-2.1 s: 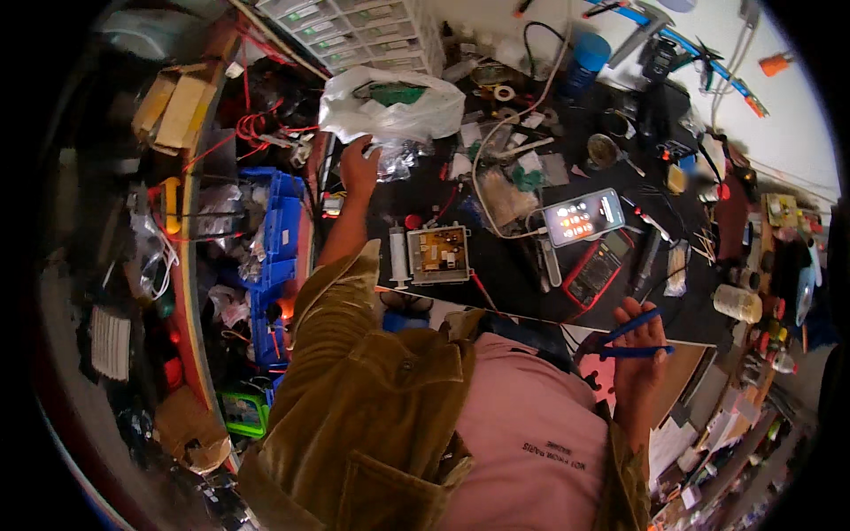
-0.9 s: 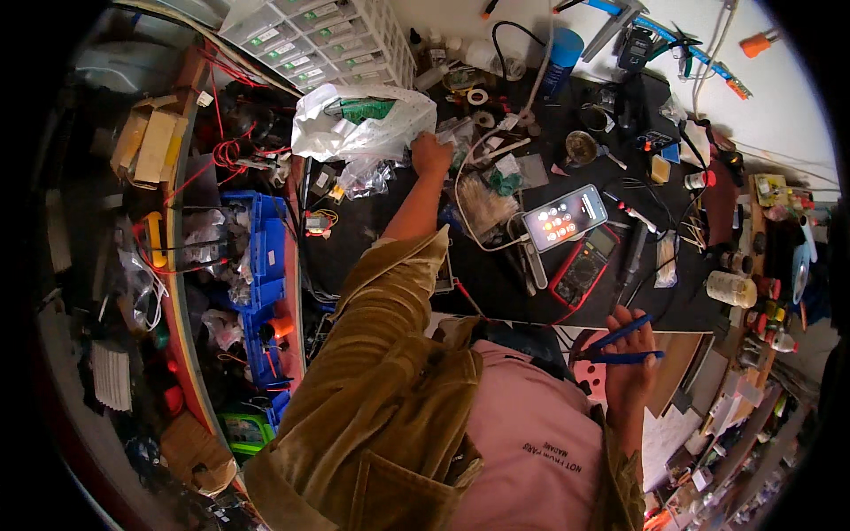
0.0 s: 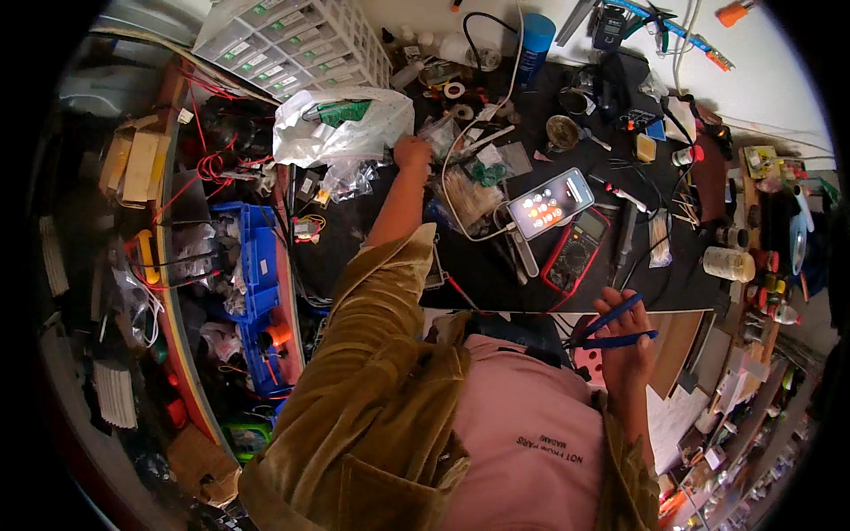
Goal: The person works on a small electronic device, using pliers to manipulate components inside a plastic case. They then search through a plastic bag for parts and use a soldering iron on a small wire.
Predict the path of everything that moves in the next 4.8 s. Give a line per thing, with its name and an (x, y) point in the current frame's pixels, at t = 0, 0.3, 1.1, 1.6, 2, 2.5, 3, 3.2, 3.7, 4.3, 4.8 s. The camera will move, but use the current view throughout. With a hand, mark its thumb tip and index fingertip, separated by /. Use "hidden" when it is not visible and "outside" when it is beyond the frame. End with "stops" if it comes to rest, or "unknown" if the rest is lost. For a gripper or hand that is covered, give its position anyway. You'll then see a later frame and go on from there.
blue-handled pliers: (596, 333) (596, 334) (613, 335) (617, 332) (592, 325) (574, 334) (586, 329) (586, 324) (613, 345) (586, 328) (568, 331)
small clear parts bag: (438, 135) (436, 133) (492, 147) (478, 139) (347, 180) (339, 170) (344, 178) (344, 178) hidden hidden hidden
clear bag of green parts: (487, 169) (487, 169) (489, 161) (490, 154) (372, 210) (362, 179) (363, 187) stops
flat grey translucent bag: (515, 159) (515, 159) (515, 159) (515, 159) (515, 159) (515, 159) (515, 159) (515, 159) (504, 157) (351, 174) (355, 191)
left hand: (426, 140)/(421, 142) (432, 137)/(423, 147) (478, 167)/(484, 164) (455, 148)/(456, 144) (363, 205)/(356, 198) (349, 176)/(345, 175) (352, 201)/(334, 188) (427, 195)/(423, 178) (500, 164)/(494, 153) (349, 196)/(343, 180) (360, 214)/(350, 204)
right hand: (649, 338)/(629, 290) (647, 337)/(626, 288) (656, 339)/(636, 290) (661, 338)/(640, 290) (643, 326)/(620, 276) (630, 339)/(609, 282) (632, 337)/(614, 280) (630, 332)/(610, 276) (650, 355)/(639, 305) (639, 331)/(615, 278) (618, 335)/(597, 276)

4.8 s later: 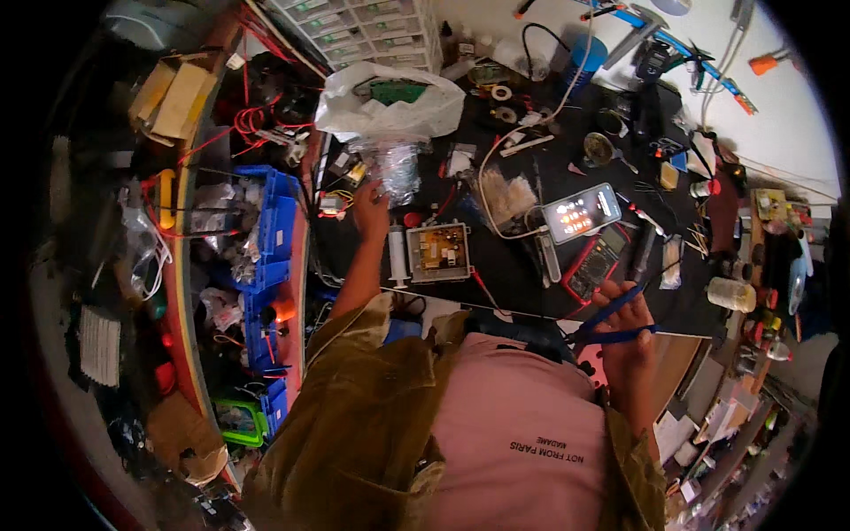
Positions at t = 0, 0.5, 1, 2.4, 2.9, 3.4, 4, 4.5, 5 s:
blue-handled pliers: (599, 328) (599, 328) (609, 338) (599, 335) (592, 331) (600, 333) (610, 341) stops
clear bag of blue parts: (466, 204) (466, 204) (481, 187) (403, 186) (394, 187) (411, 173) (409, 184) stops
left hand: (387, 201)/(377, 189) (442, 222)/(442, 209) (488, 210)/(493, 183) (407, 182)/(408, 165) (397, 211)/(401, 200) (412, 193)/(416, 182) (461, 168)/(445, 161) (450, 171)/(450, 169) (462, 173)/(446, 165)
right hand: (649, 332)/(626, 279) (647, 331)/(626, 279) (657, 345)/(639, 295) (652, 338)/(629, 289) (650, 333)/(625, 283) (654, 335)/(632, 286) (658, 349)/(641, 299) stops

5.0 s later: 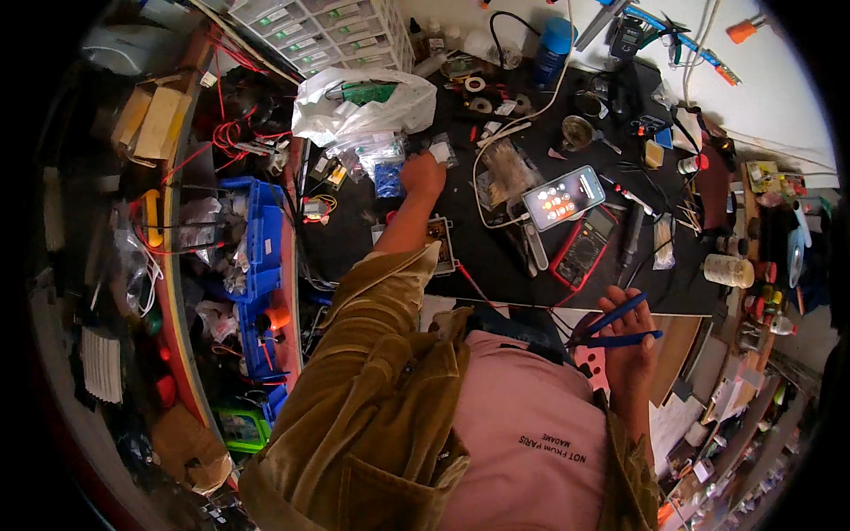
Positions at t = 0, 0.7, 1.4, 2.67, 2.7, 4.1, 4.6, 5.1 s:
blue-handled pliers: (602, 332) (611, 329) (621, 326) (600, 318) (598, 321) (591, 323) (592, 319) (608, 321)
small bag with white label: (440, 151) (440, 148) (437, 149) (394, 171) stops
left hand: (443, 166)/(427, 160) (435, 161)/(426, 151) (436, 160)/(426, 144) (377, 179)/(374, 165) (376, 175)/(373, 162) (390, 198)/(390, 189) (429, 207)/(423, 195) (417, 197)/(410, 191)
right hand: (654, 336)/(632, 289) (657, 333)/(635, 284) (653, 333)/(638, 287) (653, 321)/(633, 272) (653, 322)/(632, 273) (644, 322)/(620, 273) (643, 321)/(622, 273) (655, 328)/(633, 277)

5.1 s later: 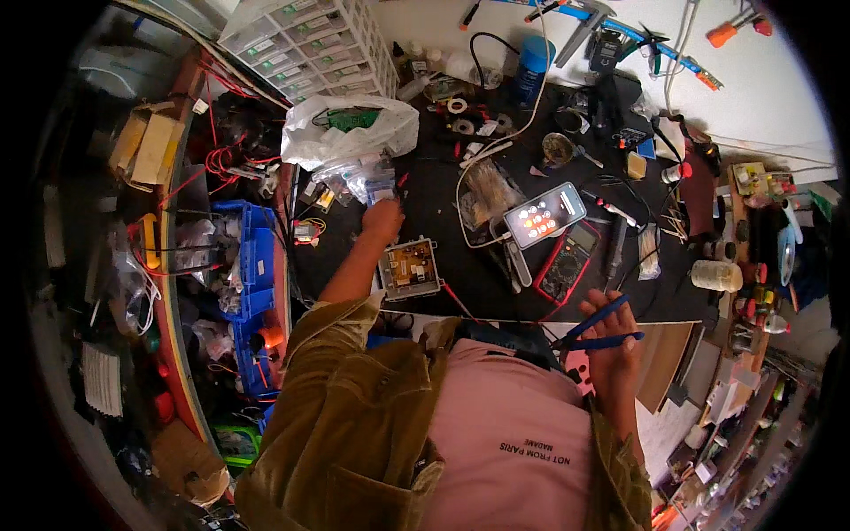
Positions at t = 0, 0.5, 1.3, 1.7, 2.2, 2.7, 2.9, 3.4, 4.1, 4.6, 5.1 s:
blue-handled pliers: (586, 335) (594, 332) (609, 322) (606, 324) (609, 332) (609, 330) (605, 329) (605, 325) (608, 330) (631, 313) (620, 283)
zip bag of cotton swabs: (490, 190) (491, 190) (473, 190) (478, 193) (483, 176) (438, 167) (426, 178) stops
left hand: (403, 220)/(396, 213) (480, 203)/(481, 184) (462, 189)/(470, 196) (473, 220)/(473, 196) (477, 191)/(475, 175) (423, 170)/(428, 166) (396, 171)/(389, 160) (407, 211)/(404, 203) (426, 221)/(426, 213) (440, 222)/(440, 212) (420, 198)/(409, 181)
right hand: (632, 339)/(612, 290) (639, 336)/(618, 290) (649, 326)/(627, 283) (649, 327)/(625, 282) (651, 337)/(629, 291) (650, 335)/(628, 289) (648, 332)/(626, 286) (641, 332)/(617, 283) (630, 339)/(613, 291) (654, 305)/(642, 282) (620, 268)/(638, 263)

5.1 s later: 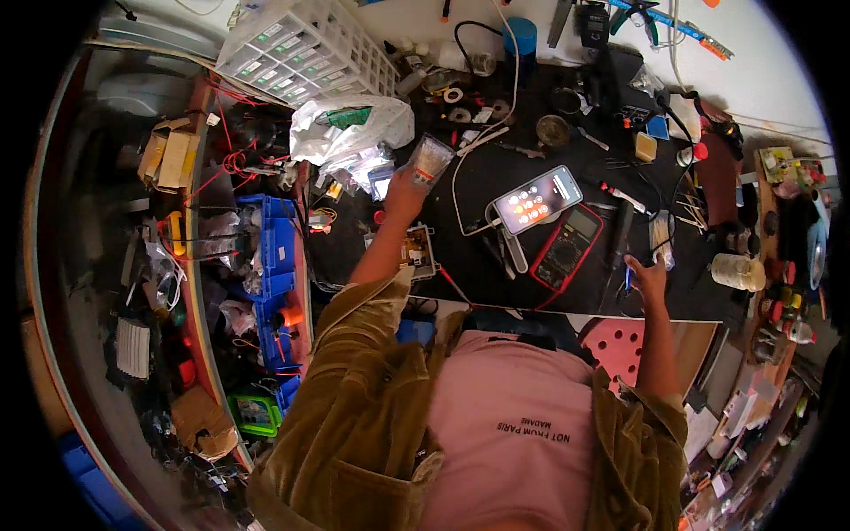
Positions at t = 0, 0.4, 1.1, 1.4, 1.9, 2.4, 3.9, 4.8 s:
zip bag of cotton swabs: (428, 162) (425, 168) (587, 277) (591, 271) (598, 287) (583, 285) (606, 355) (656, 410)
small packet of cotton swabs: (661, 238) (661, 238) (661, 238) (661, 238) (656, 224) (679, 236) (623, 328) hidden
left hand: (424, 185)/(413, 169) (422, 169)/(415, 166) (583, 292)/(588, 256) (577, 263)/(573, 248) (579, 279)/(574, 268) (564, 273)/(559, 261) (599, 350)/(620, 320) (648, 389)/(654, 384)
right hand: (629, 258)/(653, 254) (647, 272)/(654, 263) (573, 306)/(575, 291) (632, 282)/(632, 276) (647, 237)/(661, 231) (677, 239)/(684, 232) (594, 362)/(601, 339) (667, 402)/(660, 394)

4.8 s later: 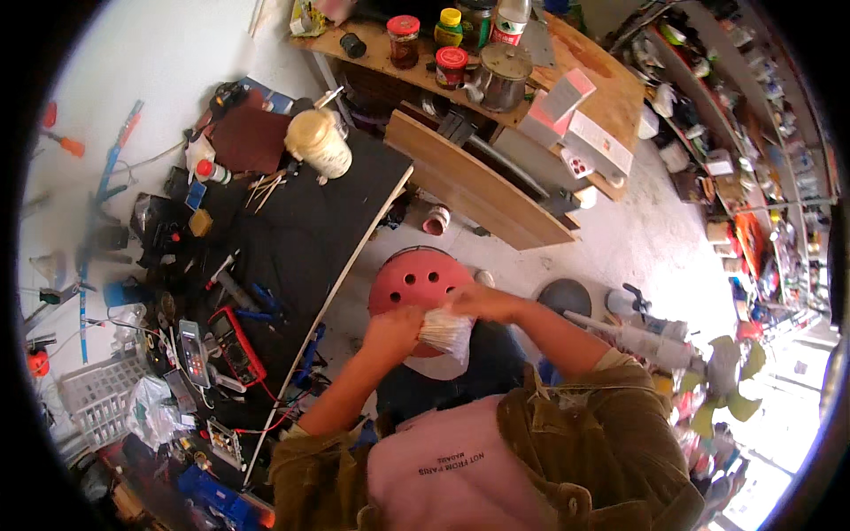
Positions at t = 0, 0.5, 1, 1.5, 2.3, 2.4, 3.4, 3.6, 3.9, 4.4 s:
zip bag of cotton swabs: (445, 332) (445, 316) (450, 307) (468, 292) (467, 289) (473, 284) (523, 169) hidden hidden hidden
long wooden board: (475, 183) (459, 177) (463, 190) (460, 176) stops
left hand: (418, 326)/(417, 315) (430, 329)/(422, 318) (438, 320)/(429, 314) (466, 312)/(448, 298) (452, 304)/(444, 290) (457, 298)/(449, 282) (519, 169)/(516, 157) (533, 156)/(533, 145) (512, 190)/(513, 181) (505, 203)/(504, 194)
right hand: (453, 306)/(445, 305) (522, 194)/(529, 183) (503, 236)/(508, 227) (516, 213)/(513, 210) (532, 202)/(529, 199) (529, 205)/(525, 201) unknown

